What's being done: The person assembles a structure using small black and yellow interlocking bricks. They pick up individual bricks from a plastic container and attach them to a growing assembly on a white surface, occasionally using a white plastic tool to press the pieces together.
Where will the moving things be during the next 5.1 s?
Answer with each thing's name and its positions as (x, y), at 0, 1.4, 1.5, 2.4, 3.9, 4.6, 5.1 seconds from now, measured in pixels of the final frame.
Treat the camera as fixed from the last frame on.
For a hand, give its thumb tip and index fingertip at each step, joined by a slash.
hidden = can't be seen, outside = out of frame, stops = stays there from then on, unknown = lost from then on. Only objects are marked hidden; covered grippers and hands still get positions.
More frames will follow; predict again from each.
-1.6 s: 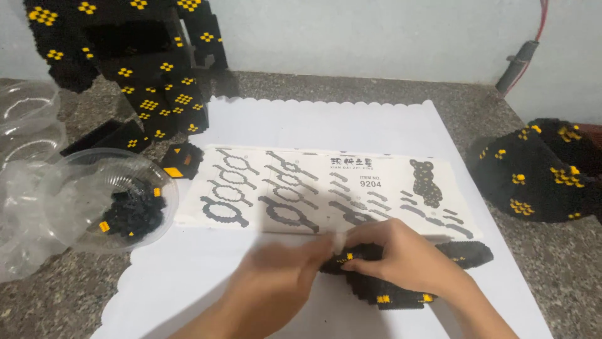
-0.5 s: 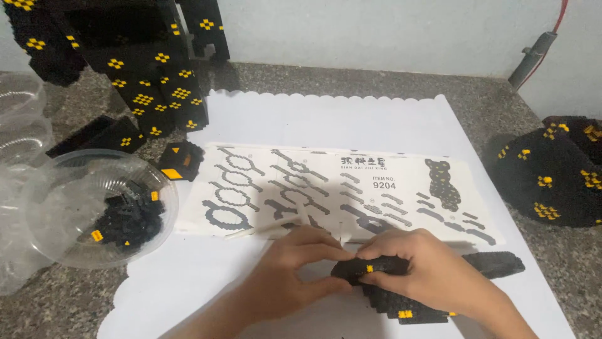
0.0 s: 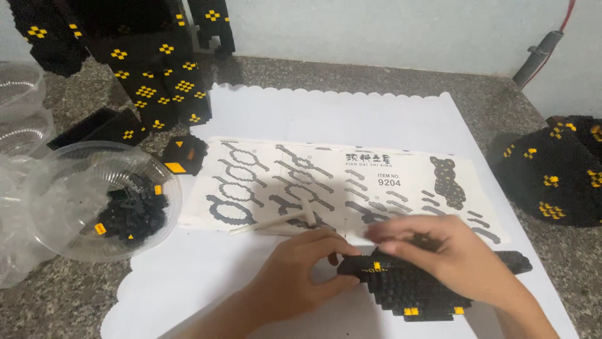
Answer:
small black brick: hidden hidden hidden hidden (373, 230) (372, 236) (401, 212)
left hand: (356, 278)/(355, 256) (180, 178)/(166, 184) (155, 177)/(152, 176) (101, 217)/(149, 182) (369, 236)/(381, 219) (364, 245)/(379, 224) (312, 197)/(313, 181)
right hand: (383, 248)/(368, 237) (376, 239)/(366, 240) (376, 240)/(366, 240) (377, 238)/(368, 240) (377, 244)/(360, 225) (379, 237)/(373, 241) (407, 217)/(396, 194)

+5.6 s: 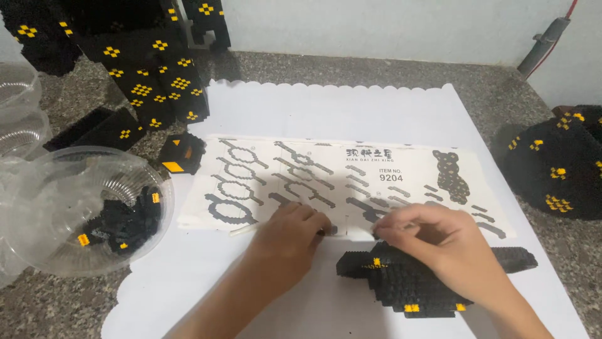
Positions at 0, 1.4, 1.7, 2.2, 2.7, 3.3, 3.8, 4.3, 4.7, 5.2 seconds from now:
small black brick: (378, 233) (374, 249) (372, 257) (375, 265) (378, 268) stops
left hand: (315, 234)/(326, 232) (358, 279)/(365, 261) (360, 287)/(363, 267) (363, 295)/(366, 276) (360, 309)/(365, 274) (360, 307)/(364, 277) (359, 307)/(362, 277) (359, 307)/(362, 279) (358, 302)/(374, 271) (357, 308)/(349, 270)
right hand: (385, 235)/(382, 235) (389, 261)/(378, 258) (383, 269)/(377, 252) (384, 274)/(385, 268) (387, 272)/(388, 267) (390, 269)/(389, 269) (393, 272)/(391, 276) (394, 274)/(392, 278) (401, 279)/(414, 278) (398, 279)/(413, 275)

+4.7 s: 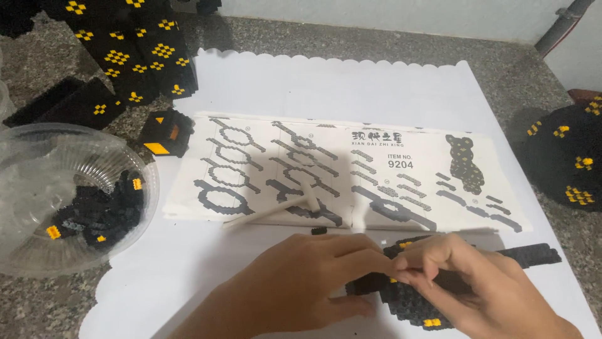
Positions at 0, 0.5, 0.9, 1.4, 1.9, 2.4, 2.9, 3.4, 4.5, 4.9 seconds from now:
black and yellow brick assembly with two arms: (442, 281) (442, 281) (443, 281) (447, 281) (448, 282) (455, 285) (455, 285) (457, 282) (465, 288) (460, 286)
small white plastic hammer: (284, 205) (284, 205) (284, 205) (284, 205) (296, 203) (395, 268) (424, 263) (425, 279) (447, 277) (434, 283)
left hand: (370, 310)/(389, 275) (367, 313)/(357, 269) (379, 305)/(397, 274) (385, 308)/(394, 274) (267, 210)/(292, 200) (376, 266)/(381, 263) (396, 260)/(406, 266) (391, 274)/(405, 273) (410, 272)/(428, 259) (409, 276)/(418, 275)
right hand: (415, 280)/(431, 280) (412, 280)/(430, 277) (415, 278)/(429, 280) (406, 281)/(413, 265) (402, 282)/(400, 261) (401, 287)/(399, 244) (406, 285)/(392, 232) (403, 283)/(395, 247) (401, 288)/(387, 266) (404, 288)/(395, 276)

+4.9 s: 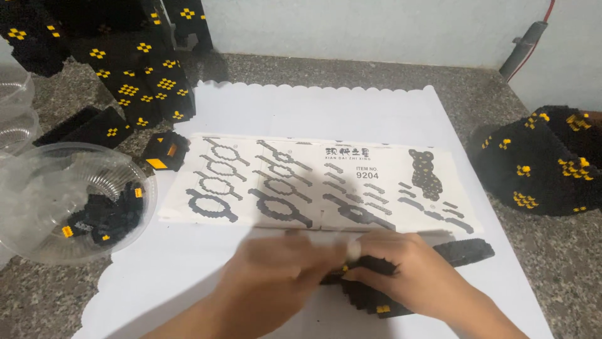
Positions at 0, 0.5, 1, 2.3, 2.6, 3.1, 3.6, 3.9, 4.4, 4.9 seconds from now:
black and yellow brick assembly with two arms: (395, 271) (394, 272) (395, 272) (394, 271) (392, 271) (384, 266) stops
small white plastic hammer: (343, 252) (266, 198) (250, 200) stops
small black brick: (291, 231) (291, 231) (297, 229) (338, 262) (343, 261) hidden hidden hidden hidden hidden
left hand: (337, 254)/(348, 255) (243, 205)/(271, 195) (294, 232)/(297, 228) (325, 261)/(329, 257) (334, 279)/(327, 248) (330, 276)/(326, 256) (330, 275)/(327, 255) (330, 273)/(326, 255) (329, 270)/(327, 254) (327, 268)/(327, 253)
right hand: (351, 275)/(342, 264) (343, 274)/(338, 258) (342, 270)/(339, 251) (355, 270)/(343, 255) (356, 271)/(346, 259) (353, 281)/(346, 268) (357, 285)/(342, 260) (369, 285)/(343, 255) (353, 287)/(335, 255) (367, 296)/(341, 261)

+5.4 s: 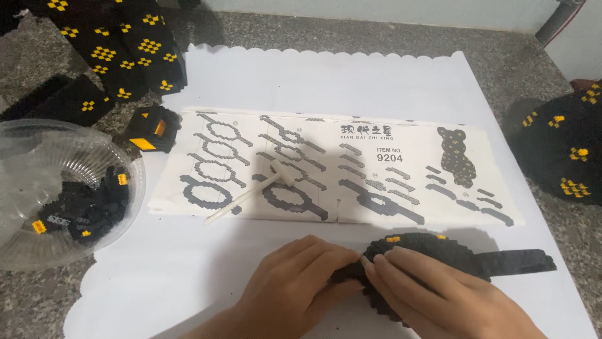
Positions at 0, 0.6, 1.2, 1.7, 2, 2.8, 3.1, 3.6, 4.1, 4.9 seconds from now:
black and yellow brick assembly with two arms: (427, 278) (428, 278) (431, 280) (433, 283) (434, 285) (438, 288) (440, 290) (449, 283) (452, 284) (444, 302)
small white plastic hammer: (256, 190) (256, 190) (256, 190) (256, 190) (256, 190) (296, 201) (366, 269) (337, 261) (331, 278) (372, 289)
left hand: (358, 278)/(356, 258) (359, 281)/(356, 254) (354, 278)/(373, 263) (361, 283)/(371, 261) (361, 280)/(369, 264) (294, 220)/(301, 215) (334, 286)/(374, 258) (337, 288)/(343, 253) (343, 284)/(348, 265) (366, 294)/(370, 286)
right hand: (402, 299)/(375, 264) (381, 286)/(370, 250) (378, 281)/(363, 246) (382, 281)/(360, 248) (385, 282)/(360, 249) (385, 280)/(364, 253) (385, 282)/(366, 259) (394, 300)/(381, 270) (382, 299)/(387, 248) (380, 301)/(372, 286)

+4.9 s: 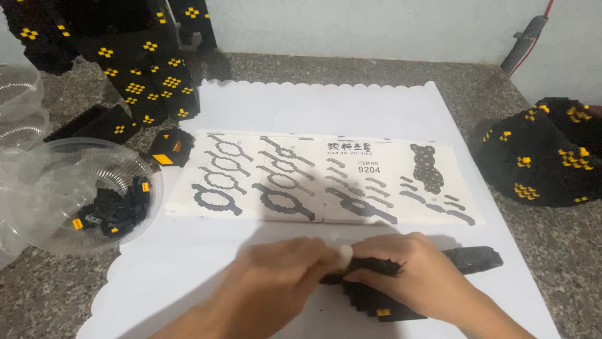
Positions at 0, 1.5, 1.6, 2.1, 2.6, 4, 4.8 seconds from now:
small white plastic hammer: (336, 258) (354, 263) (356, 261) (365, 254) (352, 253) (330, 243) (334, 237)
left hand: (331, 261)/(336, 258) (343, 265)/(357, 260) (345, 263)/(360, 259) (359, 261)/(364, 269) (345, 257)/(355, 262) (330, 253)/(333, 246) (326, 250)/(329, 257)
right hand: (348, 277)/(343, 267) (347, 279)/(345, 265) (348, 277)/(346, 269) (348, 289)/(347, 278) (372, 321)/(359, 195) (361, 310)/(338, 228) (361, 319)/(341, 273)

